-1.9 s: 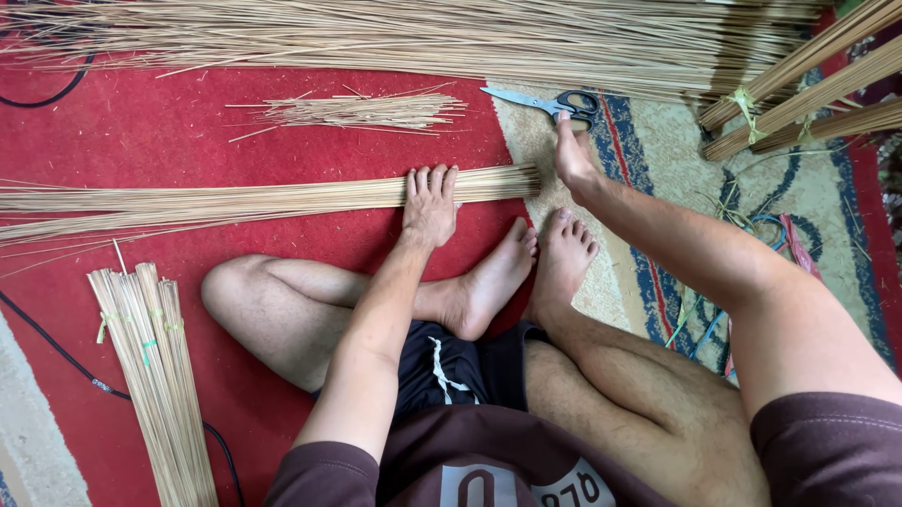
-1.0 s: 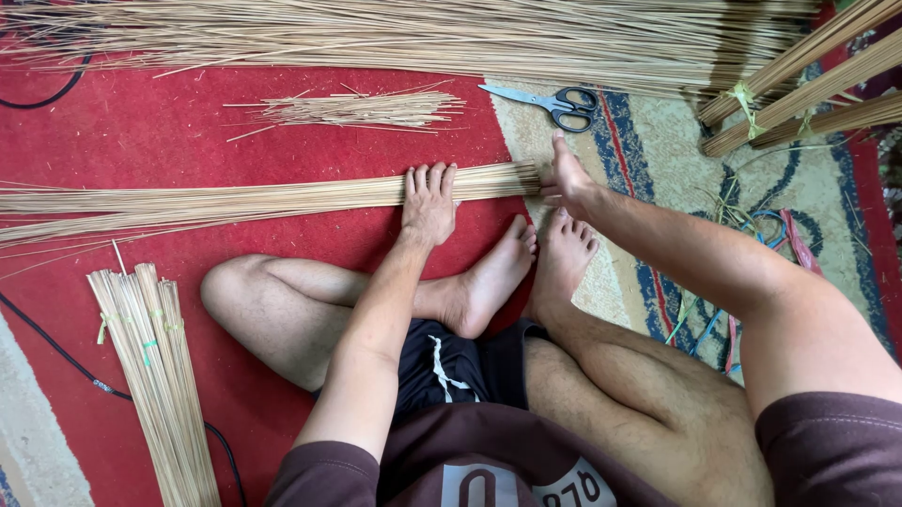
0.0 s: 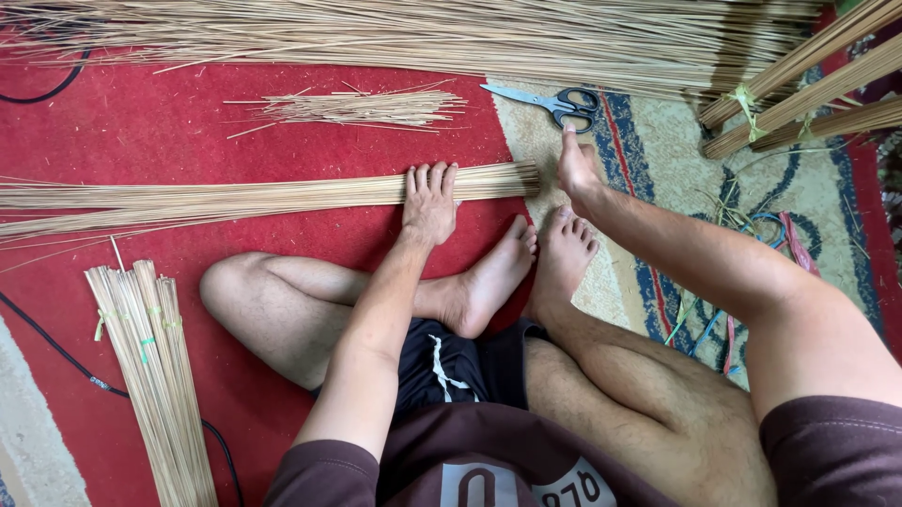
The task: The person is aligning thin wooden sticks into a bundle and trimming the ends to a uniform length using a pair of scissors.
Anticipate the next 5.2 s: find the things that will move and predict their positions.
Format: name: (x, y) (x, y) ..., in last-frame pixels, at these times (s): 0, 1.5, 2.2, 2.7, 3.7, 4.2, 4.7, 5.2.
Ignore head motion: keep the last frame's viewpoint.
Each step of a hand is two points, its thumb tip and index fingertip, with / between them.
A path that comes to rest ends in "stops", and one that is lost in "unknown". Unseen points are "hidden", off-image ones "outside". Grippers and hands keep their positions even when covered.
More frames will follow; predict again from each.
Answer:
loose working bundle of thin sticks: (282, 199) (283, 198) (284, 196) (283, 200) (277, 202) (262, 227) stops
left hand: (455, 202)/(452, 165) (456, 203)/(452, 165) (456, 203)/(452, 166) (455, 203)/(452, 165) (462, 216)/(456, 166) (421, 134)/(408, 97) (408, 106)/(389, 73) (404, 121)/(394, 99)
right hand: (566, 125)/(570, 151) (555, 127)/(561, 147) (550, 131)/(560, 148) (552, 140)/(563, 159) (530, 121)/(549, 110) (476, 90)/(484, 78) (460, 65)/(464, 58) (489, 89)/(495, 87)

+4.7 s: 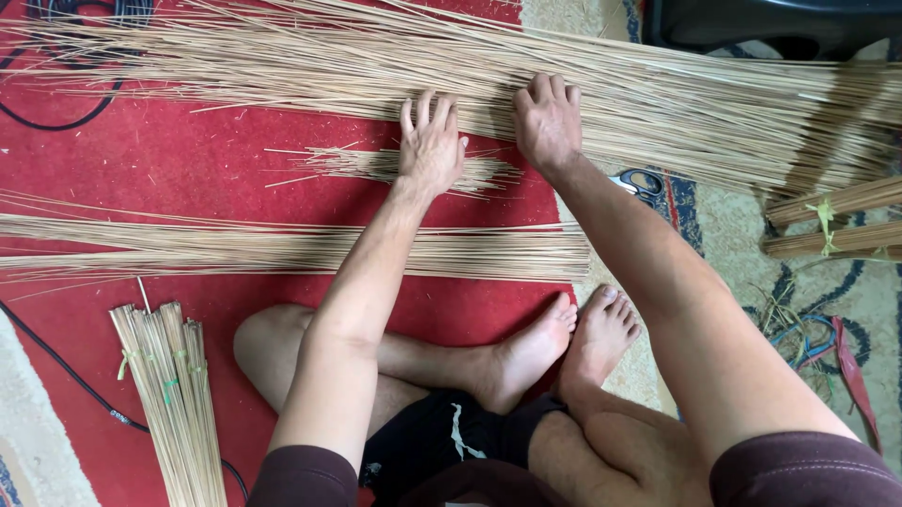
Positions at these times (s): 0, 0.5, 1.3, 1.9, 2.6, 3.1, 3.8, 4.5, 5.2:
single long thin stick: hidden (470, 128) (436, 184) (367, 199) (308, 192) (302, 201) (303, 202) (318, 213) (318, 213)
left hand: (461, 140)/(448, 107) (457, 156)/(450, 135) (414, 189)/(415, 186) (472, 202)/(473, 201) (501, 213)/(498, 211) (482, 220)/(482, 218) (491, 219)/(491, 216) (490, 217)/(488, 217) (487, 229)/(486, 227)
right hand: (518, 108)/(523, 102) (544, 136)/(550, 134) (576, 183)/(585, 180) (547, 211)/(556, 210) (540, 223)/(543, 219) (565, 230)/(565, 217) (563, 232)/(565, 222) (574, 226)/(576, 220) (572, 237)/(579, 229)

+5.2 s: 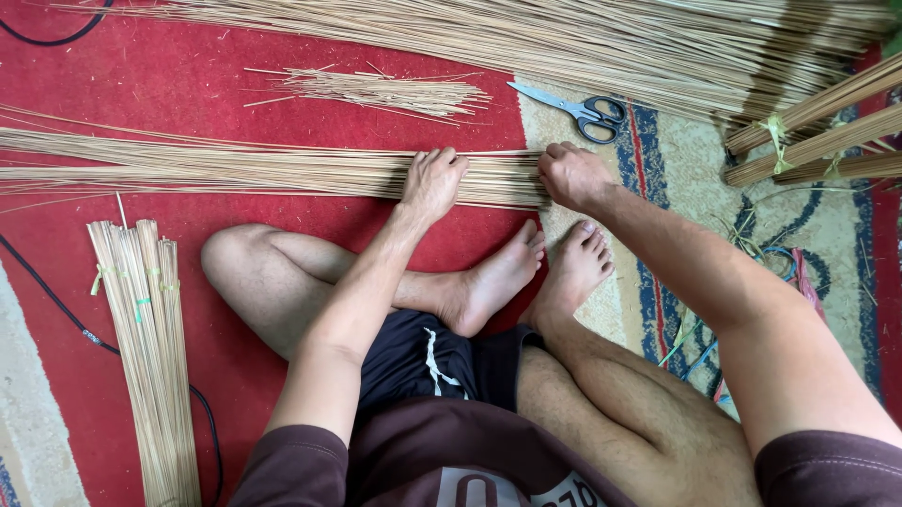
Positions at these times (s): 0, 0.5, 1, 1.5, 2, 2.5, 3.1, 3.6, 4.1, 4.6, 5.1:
single long thin stick: (286, 151) (288, 153) (289, 155) (297, 179) (294, 148) (338, 161) (402, 162) (468, 174) (521, 174) (564, 187) (583, 227)
left hand: (461, 173)/(460, 170) (467, 177)/(461, 170) (465, 144)/(465, 141) (466, 135)/(467, 138) (461, 140)/(464, 145) (473, 169)/(473, 171) (482, 171)/(481, 173) (486, 175)/(484, 181) (443, 163)/(444, 166) (453, 167)/(455, 168) (463, 173)/(464, 175)
right hand: (544, 181)/(550, 173) (548, 179)/(554, 168) (573, 129)/(575, 118) (578, 106)/(586, 93) (571, 116)/(591, 90) (534, 174)/(535, 174) (526, 183)/(529, 181) (518, 192)/(520, 188) (555, 187)/(561, 190) (547, 192)/(548, 198) (512, 191)/(506, 203)

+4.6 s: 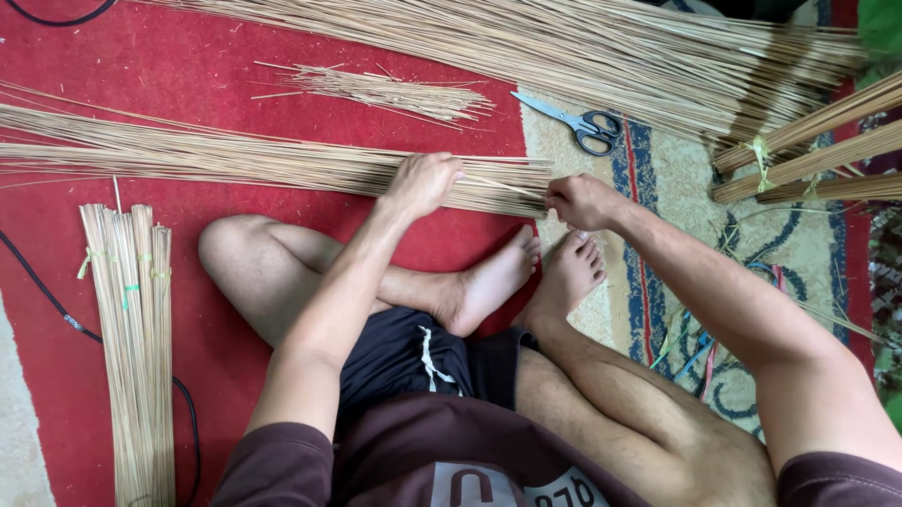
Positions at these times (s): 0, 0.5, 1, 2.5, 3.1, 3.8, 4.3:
single long thin stick: (564, 201) (582, 240) (593, 248) (578, 241) (552, 261) (563, 273) (565, 276)
black-handled scissors: (576, 124) (576, 124) (576, 124) (576, 124) (575, 129) (498, 138) (491, 142)
left hand: (458, 176)/(460, 177) (469, 181)/(469, 183) (448, 170)/(447, 172) (384, 117)/(399, 105) (416, 148)/(432, 142) (434, 157)/(450, 157) (437, 159)/(453, 157)
right hand: (548, 204)/(549, 211) (517, 201)/(509, 213) (512, 196)/(505, 209) (515, 191)/(507, 198) (599, 151)/(606, 136) (504, 173)/(532, 160) (494, 173)/(524, 161)

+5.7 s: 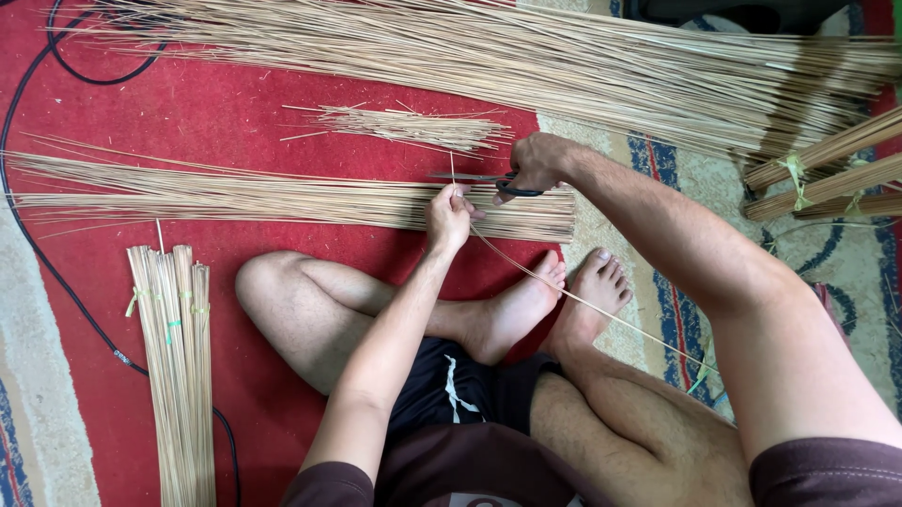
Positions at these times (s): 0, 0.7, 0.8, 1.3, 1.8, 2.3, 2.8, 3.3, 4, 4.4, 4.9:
single long thin stick: (589, 304) (595, 312) (594, 311) (593, 284) (571, 250) (504, 214) (411, 171) (341, 138) (304, 161) (312, 191) (316, 196)
black-handled scissors: (498, 179) (548, 152) (565, 154) (572, 160) stops
left hand: (458, 194)/(474, 193) (449, 187)/(464, 182) (448, 186)/(461, 181) (434, 173)/(449, 165) (392, 149)/(408, 141) (393, 164)/(399, 152) (408, 168)/(423, 157) (468, 190)/(477, 178) (429, 187)/(431, 172) (454, 198)/(460, 203) (458, 199)/(459, 200)
right hand: (504, 202)/(533, 190) (564, 179)/(576, 168) (579, 181)/(591, 166) (541, 190)/(545, 194) (505, 204)/(499, 218) (515, 222)/(518, 237) (506, 216)/(505, 230) (503, 211)/(504, 228) (536, 219)/(538, 230) (562, 203)/(560, 218) (573, 201)/(568, 205)

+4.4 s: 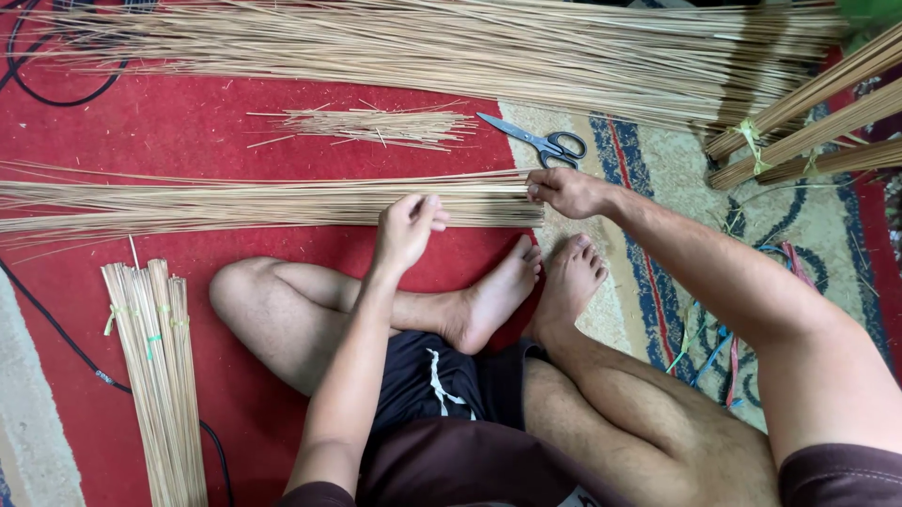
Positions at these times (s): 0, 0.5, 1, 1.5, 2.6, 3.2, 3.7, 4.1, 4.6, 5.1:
left hand: (428, 193)/(435, 199) (433, 194)/(435, 196) (429, 191)/(432, 191) (427, 194)/(427, 191) (426, 195)/(424, 178) (403, 196)/(396, 186) (394, 200)/(383, 191) (410, 198)/(401, 177) (419, 199)/(413, 177) (437, 171)/(430, 148)
right hand: (537, 189)/(537, 205) (548, 187)/(545, 191) (544, 187)/(551, 181) (548, 185)/(549, 178) (560, 189)/(545, 181) (553, 189)/(536, 175) (548, 195)/(533, 182) (548, 195)/(532, 183) (559, 183)/(543, 177) (561, 154)/(554, 148)

